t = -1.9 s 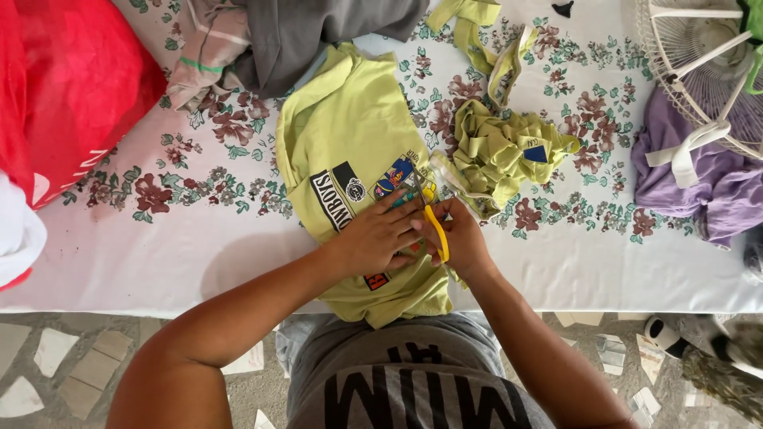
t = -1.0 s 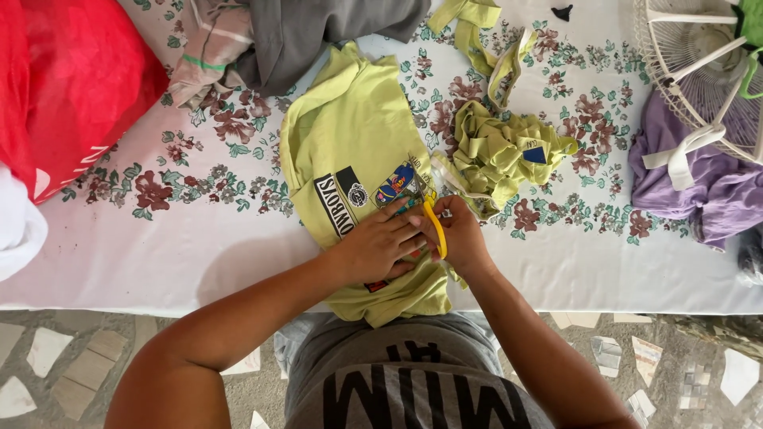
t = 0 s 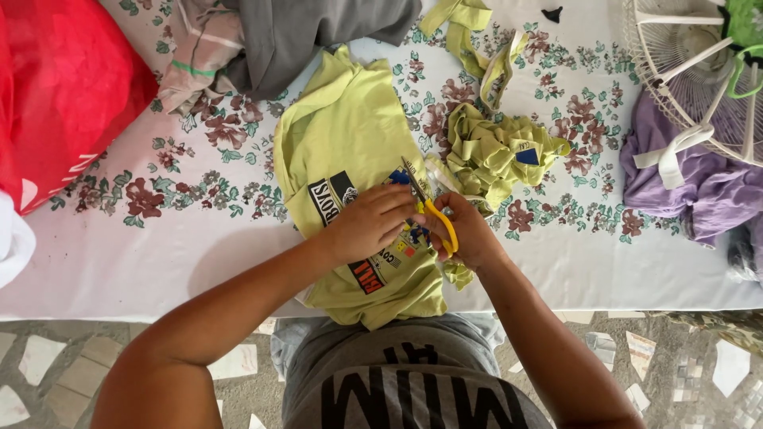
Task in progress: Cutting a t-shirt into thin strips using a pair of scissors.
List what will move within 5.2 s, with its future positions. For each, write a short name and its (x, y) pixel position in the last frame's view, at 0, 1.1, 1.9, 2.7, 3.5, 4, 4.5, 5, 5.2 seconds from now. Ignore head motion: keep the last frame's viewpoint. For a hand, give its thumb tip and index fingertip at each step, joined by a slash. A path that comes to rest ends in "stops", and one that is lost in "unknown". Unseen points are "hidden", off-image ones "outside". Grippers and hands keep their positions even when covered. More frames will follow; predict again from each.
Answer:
lime green printed t-shirt: (355, 179) (352, 180) (352, 184) stops
yellow-handled scissors: (428, 205) (423, 198) (423, 192) (423, 193) (421, 192) (418, 195) (419, 192) stops
left hand: (405, 223)/(417, 209) (409, 242)/(417, 214) (408, 249)/(420, 218) (411, 232)/(416, 203) (410, 236)/(416, 210) (413, 248)/(417, 221) (407, 236)/(421, 215) stops
right hand: (418, 217)/(432, 209) (411, 214)/(431, 203) (410, 202)/(428, 194) (414, 208)/(430, 197) (409, 206)/(429, 199) (408, 209)/(429, 204) (409, 207)/(428, 199) (407, 201)/(426, 193) (407, 201)/(427, 194)

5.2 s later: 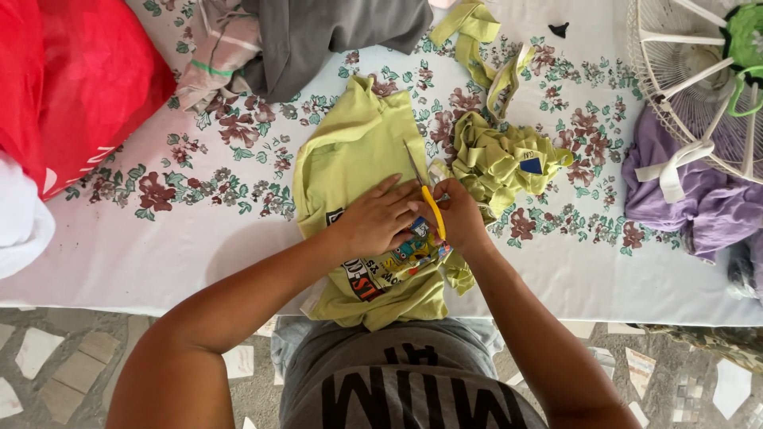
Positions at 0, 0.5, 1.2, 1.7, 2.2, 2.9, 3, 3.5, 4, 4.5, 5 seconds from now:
yellow-handled scissors: (426, 191) (422, 180) (422, 168) (418, 160) (414, 150) (412, 143) (412, 141) (406, 126) (402, 117) (405, 106) (490, 172)
lime green fabric strip: (459, 273) (459, 273) (459, 273) (459, 273) (459, 273) (459, 273) (459, 273) (459, 273) (459, 273) (459, 273) (458, 257)
left hand: (413, 234)/(420, 207) (412, 237)/(424, 207) (415, 239)/(428, 206) (412, 241)/(425, 209) (413, 240)/(427, 206) (414, 243)/(430, 208) (413, 242)/(431, 206) (412, 242)/(431, 206) (412, 244)/(430, 204) (412, 244)/(430, 206) (441, 237)/(449, 204)
right hand: (414, 204)/(434, 198) (411, 191)/(431, 185) (409, 172)/(424, 174) (406, 167)/(420, 168) (403, 155)/(418, 155) (403, 153)/(420, 149) (399, 149)/(416, 144) (397, 133)/(403, 145) (390, 121)/(403, 139) (395, 111)/(406, 129) (470, 203)/(478, 170)

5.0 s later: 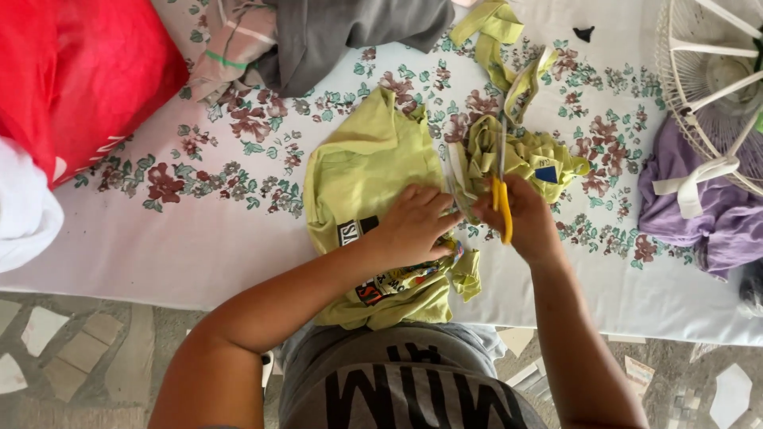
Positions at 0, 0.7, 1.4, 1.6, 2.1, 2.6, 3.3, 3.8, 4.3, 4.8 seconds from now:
lime green printed t-shirt: (374, 200) (379, 205) (378, 211) (379, 212) (392, 160) (388, 152) (385, 155) stops
yellow-handled scissors: (501, 185) (525, 201) (568, 164) (503, 209) (456, 182) (459, 217) (433, 184) (450, 196) (474, 216) (454, 224)
lime green fabric strip: (465, 269) (521, 227) hidden hidden hidden hidden hidden hidden hidden hidden
left hand: (449, 247)/(458, 215) (507, 211)/(520, 208) (403, 259)/(398, 215) (416, 241)/(404, 193) (411, 109)/(405, 64) (389, 200)/(392, 162) (408, 281)/(401, 274) (400, 264)/(391, 212) (402, 266)/(397, 210) (436, 157)/(440, 155)
right hand: (479, 214)/(488, 182) (477, 220)/(497, 189) (543, 182)/(591, 146) (473, 225)/(488, 191) (431, 204)/(445, 170) (424, 227)/(444, 197) (405, 204)/(419, 171) (413, 210)/(435, 179) (439, 225)/(457, 197) (436, 234)/(455, 209)

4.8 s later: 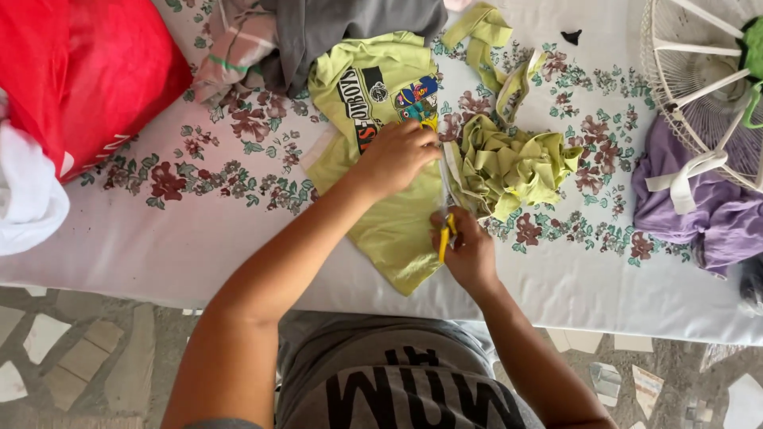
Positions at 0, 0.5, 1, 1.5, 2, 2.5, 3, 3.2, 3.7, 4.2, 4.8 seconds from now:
lime green printed t-shirt: (377, 161) (382, 161) (379, 161) (374, 146) stops
yellow-handled scissors: (447, 224) (432, 243) (468, 222) (456, 256) (459, 204) (475, 199) (453, 216) (459, 210) (481, 271) (455, 269) (448, 271)
left hand: (428, 158)/(433, 157) (441, 155)/(443, 154) (412, 214)/(413, 167) (417, 241)/(423, 222) (404, 228)/(403, 216) (408, 254)/(413, 247) (408, 256)/(428, 229) (414, 253)/(428, 229) (442, 209)/(437, 213) (440, 215)/(442, 212) (417, 229)/(442, 213)
right hand: (429, 234)/(448, 209) (437, 240)/(433, 219) (452, 249)/(472, 216) (451, 277)/(457, 259) (444, 230)/(457, 199) (453, 228)/(464, 197) (445, 228)/(456, 201) (443, 236)/(458, 203) (478, 295)/(486, 270) (452, 292)/(460, 270) (443, 294)/(449, 274)

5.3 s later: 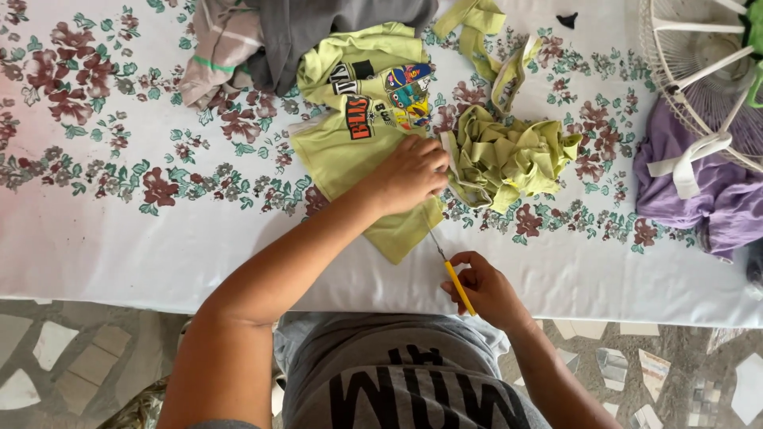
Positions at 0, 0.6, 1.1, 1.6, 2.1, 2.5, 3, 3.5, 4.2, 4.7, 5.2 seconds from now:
yellow-handled scissors: (448, 266) (448, 264) (442, 254) (437, 247) (437, 240) (433, 238) (433, 234) (433, 231) (441, 231) (435, 234) (432, 224)
left hand: (427, 189)/(429, 190) (417, 228)/(451, 213) (413, 235)/(456, 201) (413, 230)/(460, 201) (410, 219)/(460, 203) (409, 212)/(462, 207) (414, 215)/(461, 210) (410, 264)/(419, 237) (413, 266)/(432, 234) (419, 276)/(424, 242) (416, 277)/(427, 236)
right hand: (444, 288)/(450, 269) (445, 283)/(451, 265) (433, 271)/(442, 255) (428, 263)/(440, 248) (426, 255)/(439, 241) (422, 249)/(436, 235) (419, 247)/(432, 235) (421, 247)/(435, 238) (434, 245)/(443, 236) (424, 249)/(440, 240) (422, 236)/(438, 232)

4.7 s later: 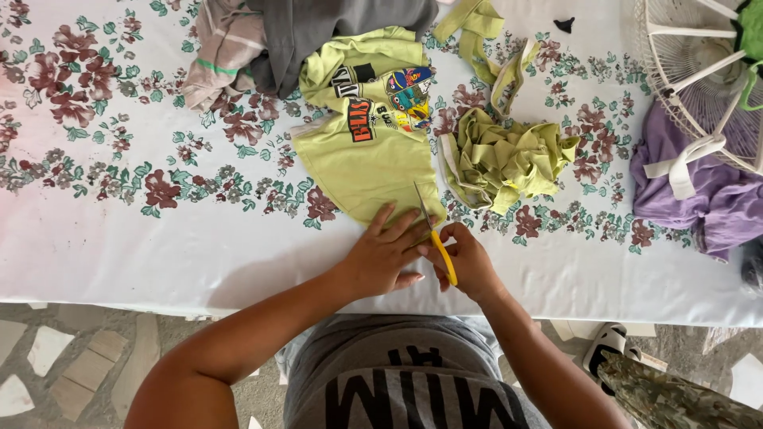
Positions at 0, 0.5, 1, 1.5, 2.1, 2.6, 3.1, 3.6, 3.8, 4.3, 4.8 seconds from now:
yellow-handled scissors: (435, 236) (432, 226) (431, 216) (432, 210) (438, 213) (436, 219) (432, 239) (430, 237) (430, 233) (430, 231) (430, 224)
left hand: (420, 278)/(425, 244) (417, 279)/(427, 238) (416, 280)/(428, 237) (417, 279)/(432, 237) (412, 246)/(430, 220) (417, 251)/(430, 211) (420, 282)/(427, 242) (419, 282)/(424, 246) stops
right hand: (424, 251)/(440, 242) (422, 239)/(438, 234) (423, 229)/(439, 223) (423, 222)/(439, 218) (430, 225)/(440, 221) (427, 233)/(438, 227) (421, 254)/(436, 248) (419, 252)/(437, 245) (418, 245)/(435, 240) (419, 240)/(432, 239) (421, 234)/(434, 233)

